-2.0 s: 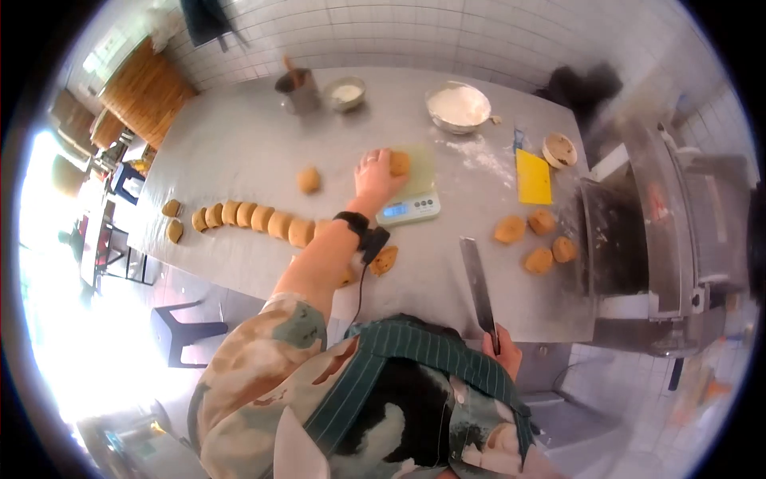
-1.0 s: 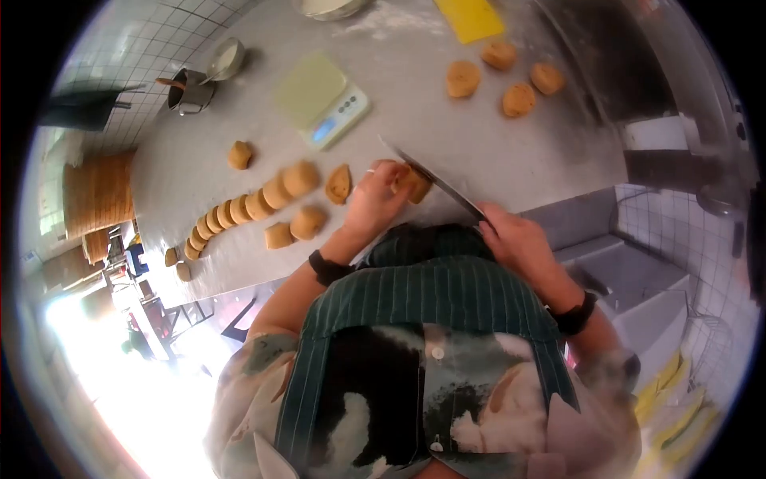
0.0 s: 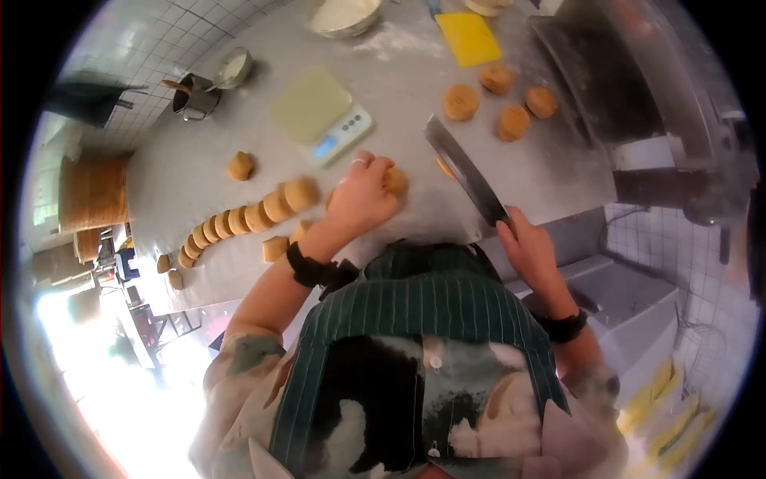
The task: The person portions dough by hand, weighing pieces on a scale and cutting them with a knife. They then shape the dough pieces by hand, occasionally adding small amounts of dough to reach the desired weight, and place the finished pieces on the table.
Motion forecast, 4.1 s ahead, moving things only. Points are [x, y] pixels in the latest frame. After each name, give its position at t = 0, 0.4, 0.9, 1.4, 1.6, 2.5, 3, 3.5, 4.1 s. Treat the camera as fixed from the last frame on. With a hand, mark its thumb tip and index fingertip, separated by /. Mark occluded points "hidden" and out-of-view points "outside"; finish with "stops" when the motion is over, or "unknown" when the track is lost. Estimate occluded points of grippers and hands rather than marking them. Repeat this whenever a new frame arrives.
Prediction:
cleaver with black handle: [470, 178] [469, 172] [471, 166] [470, 176] [469, 180] [466, 176] [417, 164] [433, 152] [440, 158]
round brown dough piece: [391, 182] [372, 155] [335, 128] [301, 106] [301, 106] hidden hidden hidden hidden
left hand: [392, 191]/[391, 163] [368, 160]/[372, 143] [311, 95]/[309, 80] [276, 114]/[271, 107] [284, 122]/[278, 112] [371, 171]/[380, 149] [395, 206]/[384, 185] [393, 207]/[395, 188] [382, 205]/[382, 176]
right hand: [501, 223]/[503, 210] [495, 219]/[496, 206] [493, 215]/[497, 203] [492, 224]/[495, 212] [491, 228]/[494, 214] [488, 222]/[492, 205] [453, 202]/[458, 182] [456, 190]/[461, 177] [474, 202]/[480, 191]

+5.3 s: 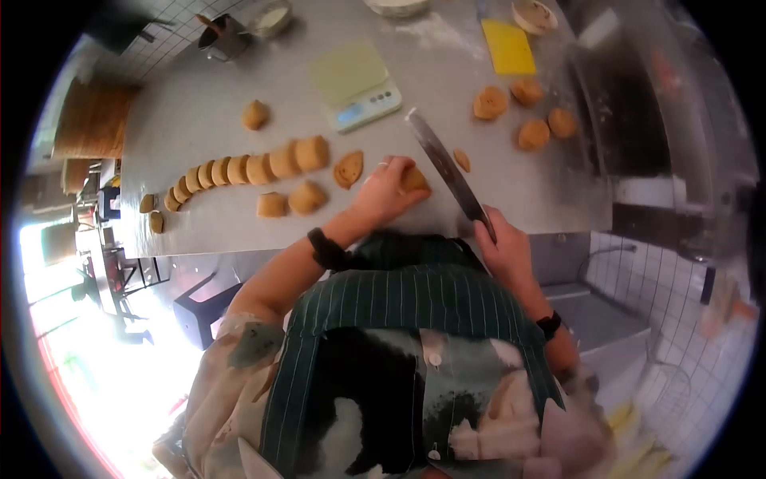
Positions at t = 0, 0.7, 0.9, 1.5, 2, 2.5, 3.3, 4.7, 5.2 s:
cleaver with black handle: [451, 174] [433, 197] [422, 181] [498, 164] [506, 185] [493, 155] [447, 182] hidden [427, 186]
round brown dough piece: [412, 181] [412, 189] [410, 191] [407, 158] [355, 61] [347, 69] stops
small dough sliver: [462, 160] [462, 160] [462, 160] [462, 160] [462, 160] hidden hidden [367, 157] [402, 132]
left hand: [420, 184]/[409, 159] [410, 197]/[409, 171] [412, 200]/[410, 172] [405, 167]/[402, 137] [366, 76]/[366, 56] [445, 183]/[445, 177] [378, 199]/[379, 189] [360, 185]/[361, 175] [374, 196]/[383, 188]
right hand: [479, 222]/[481, 207] [458, 228]/[457, 215] [455, 217]/[454, 207] [513, 216]/[516, 202] [519, 230]/[524, 216] [494, 200]/[500, 185] [441, 187]/[448, 169] [353, 154]/[350, 155] [394, 128]/[393, 135]

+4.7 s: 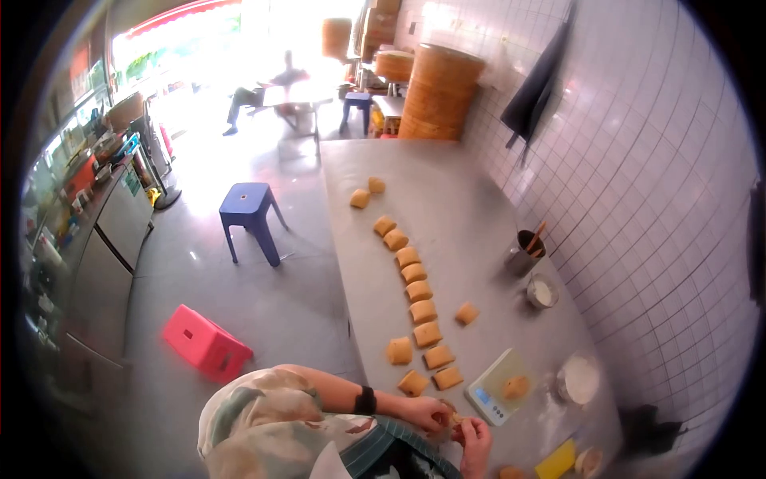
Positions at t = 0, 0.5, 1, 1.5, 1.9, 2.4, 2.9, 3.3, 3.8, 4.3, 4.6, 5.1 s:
round brown dough piece: [516, 388] [516, 388] [516, 388] [516, 388] [521, 380] [500, 379] [492, 390] [489, 388] [480, 390] [461, 381] [443, 371] [442, 376]
small dough sliver: [456, 420] [483, 438] [486, 450] [497, 442] [492, 449] [518, 414] hidden hidden hidden hidden hidden hidden
left hand: [440, 427]/[445, 423] [426, 431]/[431, 434] [437, 423]/[446, 426] [498, 398]/[511, 392] [517, 390]/[522, 382] [504, 362]/[516, 374] [495, 364]/[508, 382] [495, 375]/[504, 382] [488, 390]/[498, 390] [470, 366]/[476, 364] [446, 358]/[454, 355] [447, 366]/[456, 370]
right hand: [467, 420]/[462, 416] [489, 438]/[482, 437] [493, 452]/[492, 446] [502, 443]/[501, 439] [499, 448]/[497, 445] [522, 417]/[521, 413] [498, 407]/[504, 393] [496, 408]/[504, 395] [485, 407]/[491, 401] [484, 421]/[486, 416] [478, 399]/[480, 396] [480, 395]/[475, 387]

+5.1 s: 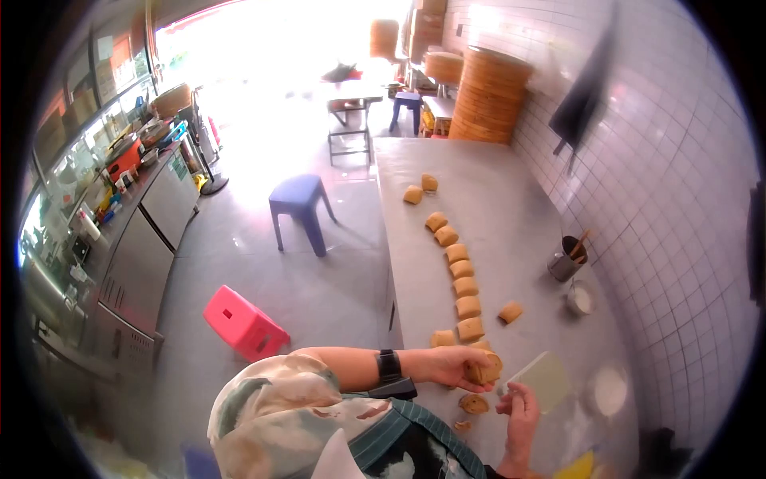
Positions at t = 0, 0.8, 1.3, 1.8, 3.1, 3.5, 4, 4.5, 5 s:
round brown dough piece: [482, 368] [484, 383] [495, 396] [552, 388] [548, 389] [539, 381] [481, 379] [475, 372] [449, 350]
left hand: [489, 358]/[496, 363] [496, 375]/[502, 381] [505, 387]/[508, 397] [480, 342]/[485, 345] [462, 345]/[470, 351] [481, 359]/[482, 366] [485, 365]/[494, 374] [474, 366]/[482, 368] [453, 353]/[460, 347]
right hand: [516, 390]/[511, 382] [502, 391]/[501, 381] [485, 399]/[508, 381] [543, 384]/[561, 384] [543, 386]/[563, 385] [529, 386]/[553, 379] [476, 392]/[493, 372] [475, 379]/[481, 376] [454, 361]/[459, 356]

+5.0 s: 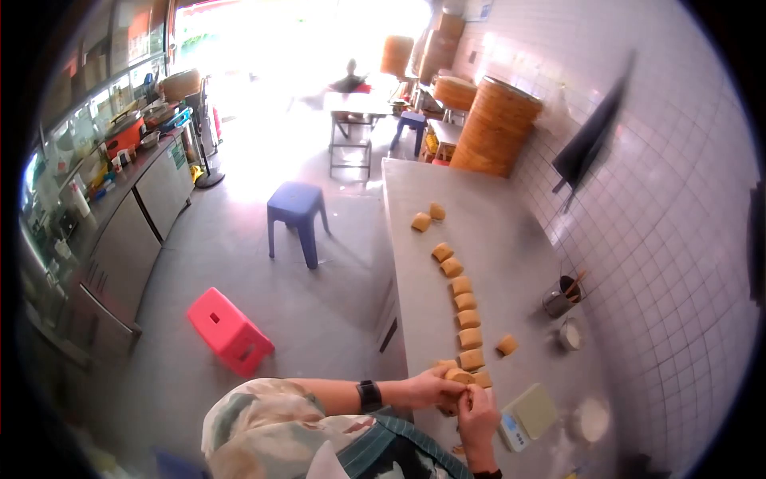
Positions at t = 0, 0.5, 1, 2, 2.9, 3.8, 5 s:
round brown dough piece: [458, 380] [433, 359] [428, 362] [442, 378] [475, 406] [550, 464] [539, 471]
left hand: [463, 383]/[468, 377] [436, 361]/[442, 353] [431, 361]/[436, 351] [442, 374]/[456, 369] [471, 418]/[490, 391] [481, 435]/[483, 430] [445, 403]/[445, 400]
right hand: [464, 391]/[469, 386] [442, 370]/[447, 363] [504, 359]/[506, 356] [491, 426]/[485, 426] [483, 429]/[498, 412] [544, 463]/[560, 458] outside

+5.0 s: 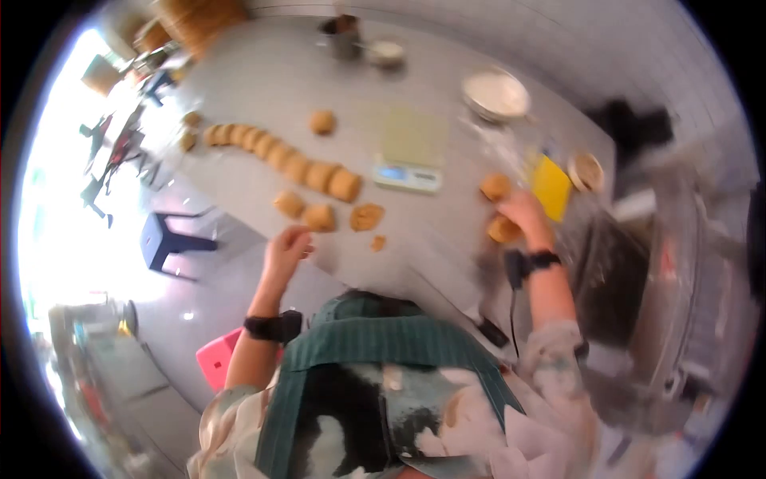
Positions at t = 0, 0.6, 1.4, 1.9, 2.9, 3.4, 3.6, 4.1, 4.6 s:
cleaver with black handle: [445, 293] [445, 293] [445, 293] [445, 293] [445, 293] [445, 293] [440, 297] [473, 275] [441, 270]
round brown dough piece: [318, 217] [318, 217] [313, 218] [404, 125] [408, 129] [412, 130] [416, 129] [440, 262] [437, 258]
left hand: [306, 232]/[309, 227] [291, 237]/[293, 234] [270, 191]/[273, 182] [293, 149]/[300, 143] [361, 140]/[367, 130] [417, 139]/[395, 113] [428, 139]/[410, 111] [436, 279]/[441, 249] [435, 270]/[436, 242]
right hand: [500, 203]/[509, 204] [495, 184]/[502, 190] [317, 228]/[308, 208] [390, 129]/[419, 110] [493, 325]/[501, 304] [478, 329]/[481, 302] [473, 333]/[477, 305] [487, 322]/[491, 307] [464, 308]/[463, 296]

